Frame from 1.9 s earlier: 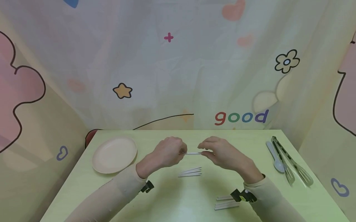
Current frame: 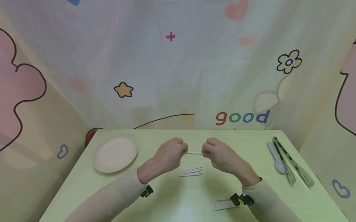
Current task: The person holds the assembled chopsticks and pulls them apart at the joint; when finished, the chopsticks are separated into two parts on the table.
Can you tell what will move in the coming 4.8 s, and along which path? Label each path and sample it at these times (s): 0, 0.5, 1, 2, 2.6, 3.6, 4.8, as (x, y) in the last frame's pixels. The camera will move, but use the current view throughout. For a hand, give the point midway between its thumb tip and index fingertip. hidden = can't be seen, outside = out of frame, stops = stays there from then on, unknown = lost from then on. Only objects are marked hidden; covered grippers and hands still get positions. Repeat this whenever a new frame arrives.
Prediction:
thin white chopstick tip section: (187, 152) (159, 144) (170, 148) (176, 150) (181, 153) (185, 155) (188, 160)
thick white chopstick handle section: (203, 153) (232, 153) (225, 164) (226, 167) (226, 170) (226, 179) (227, 189)
left hand: (185, 151) (162, 142) (171, 147) (176, 148) (180, 150) (184, 151) (188, 156)
right hand: (204, 152) (229, 152) (224, 162) (223, 165) (224, 167) (224, 176) (225, 184)

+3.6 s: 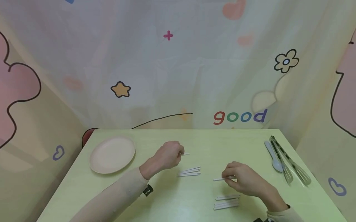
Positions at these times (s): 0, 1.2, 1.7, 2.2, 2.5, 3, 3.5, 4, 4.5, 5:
thin white chopstick tip section: (184, 155) (186, 160) (187, 162) (189, 164) (190, 165) (191, 166) (192, 166) (192, 167) (192, 167) hidden
thick white chopstick handle section: (225, 179) (225, 188) (224, 190) (224, 194) (224, 194) (223, 194) (223, 195) (223, 195) (222, 195) hidden
left hand: (183, 151) (187, 156) (188, 158) (190, 160) (191, 161) stops
right hand: (222, 175) (223, 183) (223, 185) (222, 188) stops

